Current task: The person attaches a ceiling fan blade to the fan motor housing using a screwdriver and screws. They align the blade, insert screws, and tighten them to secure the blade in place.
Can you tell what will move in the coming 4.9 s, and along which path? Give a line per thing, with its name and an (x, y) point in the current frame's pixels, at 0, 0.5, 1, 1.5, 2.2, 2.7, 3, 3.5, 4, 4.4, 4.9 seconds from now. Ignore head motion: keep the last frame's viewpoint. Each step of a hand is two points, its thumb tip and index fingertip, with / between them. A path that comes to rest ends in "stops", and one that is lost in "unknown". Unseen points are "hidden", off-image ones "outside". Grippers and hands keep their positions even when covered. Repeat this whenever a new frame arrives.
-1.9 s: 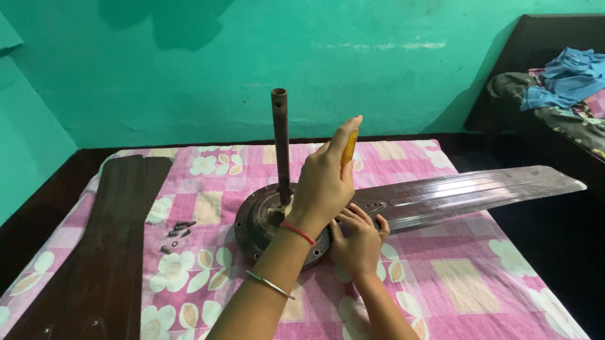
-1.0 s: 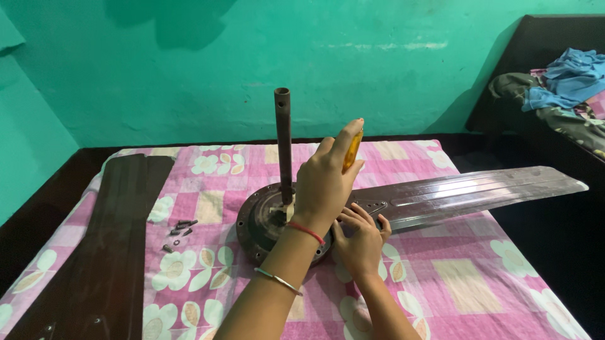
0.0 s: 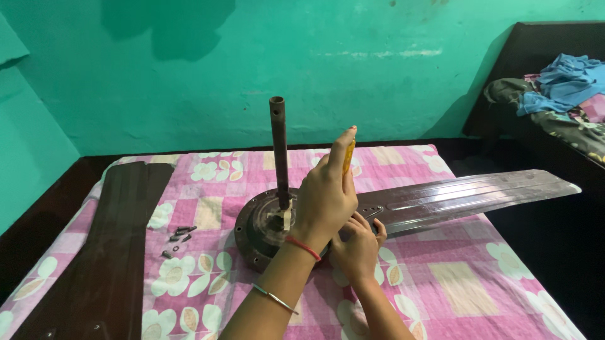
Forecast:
yellow-handled screwdriver: (347, 165) (345, 172) (343, 174) (319, 182) (170, 219) (154, 253) (158, 251) (156, 254) (163, 243) (182, 233) (273, 183)
shiny brown fan blade: (461, 196) (461, 196) (459, 196) (456, 200) (404, 205) (404, 205) (404, 205) (404, 205) (404, 205) (404, 205) (444, 198)
small dark screw: hidden hidden hidden hidden (275, 212) (194, 235) (162, 235) (159, 239) hidden hidden hidden
left hand: (351, 168)/(352, 128) (355, 171)/(358, 128) (352, 173)/(349, 134) (335, 182)/(315, 143) (161, 204)/(103, 199) (138, 240)/(103, 239) (145, 238)/(111, 234) (140, 241)/(106, 238) (149, 229)/(112, 222) (170, 225)/(127, 206) (294, 193)/(249, 153)
right hand: (330, 229)/(333, 223) (331, 229)/(333, 222) (330, 229)/(332, 222) (328, 226)/(331, 219) (278, 221)/(275, 208) (192, 238)/(196, 229) (171, 241)/(163, 236) (169, 240)/(162, 232) (226, 241)/(220, 233) (344, 229)/(363, 201) (373, 213)/(364, 210)

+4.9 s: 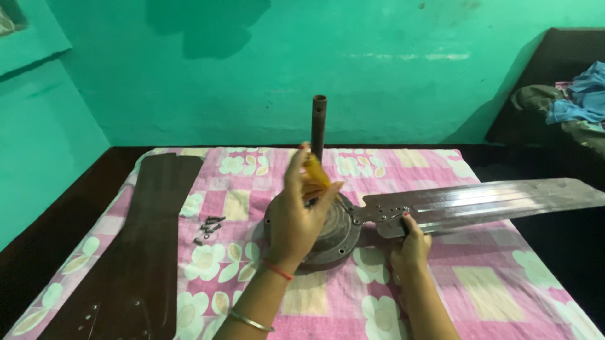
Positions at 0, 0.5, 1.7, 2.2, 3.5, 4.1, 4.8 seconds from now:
yellow-handled screwdriver: (321, 178) (365, 162) (373, 146) (379, 151) stops
left hand: (340, 188)/(302, 149) (376, 167)/(365, 123) (379, 149)/(382, 112) (390, 151)/(389, 117) stops
right hand: (405, 216)/(395, 212) (398, 220)/(388, 214) (404, 215)/(397, 212) (401, 220)/(393, 218) (407, 220)/(406, 216) stops

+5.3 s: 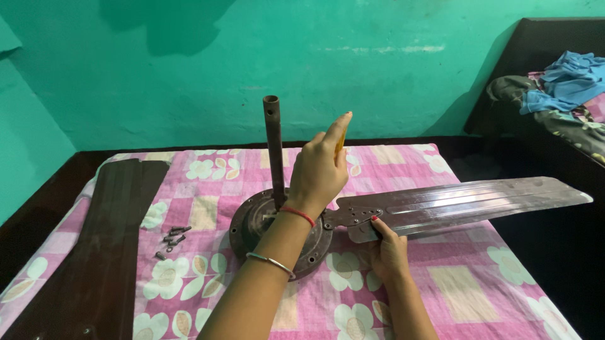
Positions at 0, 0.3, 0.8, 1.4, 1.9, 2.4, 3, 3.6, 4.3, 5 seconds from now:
left hand: (342, 148)/(348, 111) (351, 149)/(348, 115) (344, 147)/(345, 112) (340, 146)/(347, 111) (345, 147)/(345, 110) (349, 150)/(349, 119) (345, 148)/(341, 111) (343, 148)/(339, 114) (352, 147)/(347, 115) (355, 145)/(354, 116)

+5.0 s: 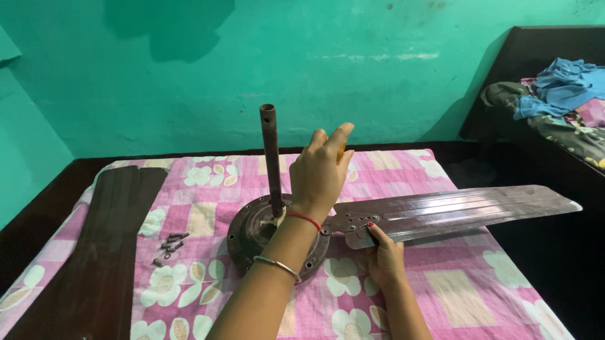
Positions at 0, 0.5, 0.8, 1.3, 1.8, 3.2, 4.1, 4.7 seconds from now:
yellow-handled screwdriver: (340, 154) (340, 154) (331, 159) (327, 158) (332, 158) (340, 159) stops
shiny brown fan blade: (455, 211) (454, 212) (456, 211) (452, 212) (453, 209) (455, 206) (445, 201) (444, 203)
left hand: (350, 152)/(348, 124) (345, 152)/(345, 122) (337, 156)/(336, 117) (341, 157)/(331, 120) (342, 156)/(338, 120) (353, 158)/(350, 122) (350, 156)/(352, 120) (346, 158)/(347, 120)

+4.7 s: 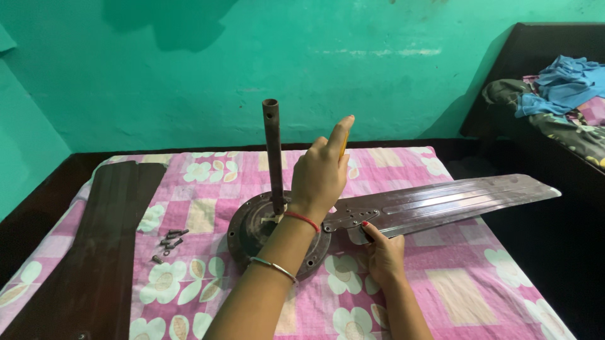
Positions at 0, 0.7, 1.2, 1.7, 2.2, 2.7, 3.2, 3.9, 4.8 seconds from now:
shiny brown fan blade: (445, 202) (440, 210) (434, 217) stops
left hand: (347, 156)/(348, 117) (349, 156)/(349, 116) (345, 155)/(349, 114) (351, 162)/(351, 117) (341, 159)/(345, 116) (341, 152)/(347, 111) (344, 156)/(349, 114) (350, 149)/(354, 112) (358, 150)/(364, 115)
right hand: (366, 225)/(374, 216) (366, 227)/(370, 222) (366, 228)/(394, 225) (324, 218)/(328, 208) (324, 217)/(329, 216) (323, 215)/(327, 214) (323, 214)/(328, 212) (323, 215)/(329, 213) (328, 217)/(332, 214)

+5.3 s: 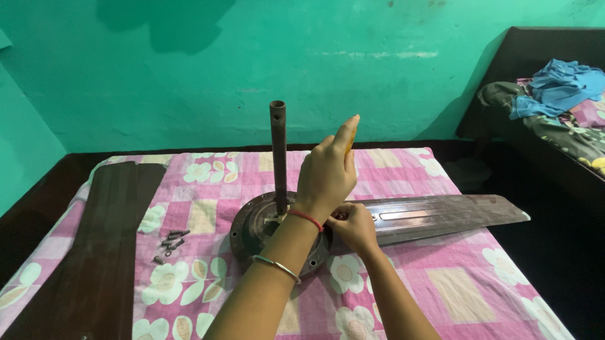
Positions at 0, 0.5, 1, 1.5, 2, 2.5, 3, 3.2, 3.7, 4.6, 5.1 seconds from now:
yellow-handled screwdriver: (350, 148) (339, 158) (339, 152) (345, 156) (345, 158) (349, 156) (336, 160) (320, 167) (232, 181) (166, 271) (183, 289)
small dark screw: hidden hidden hidden hidden hidden hidden hidden (325, 212) (291, 210) (166, 238) (167, 238)
left hand: (353, 147)/(357, 114) (350, 152)/(349, 115) (341, 151)/(347, 114) (348, 155)/(356, 115) (351, 159)/(357, 120) (359, 156)/(356, 121) (348, 159)/(344, 126) (335, 162)/(326, 126) (244, 173)/(205, 140) (152, 248)/(126, 248) (144, 257)/(128, 267)
right hand: (325, 218)/(329, 217) (324, 217)/(328, 211) (324, 217)/(328, 209) (322, 217)/(328, 215) (324, 217)/(329, 215) (325, 218)/(329, 215) (326, 215)/(328, 211) (326, 212)/(327, 208) (293, 216)/(293, 204) (172, 241)/(167, 235) (179, 241)/(169, 234)

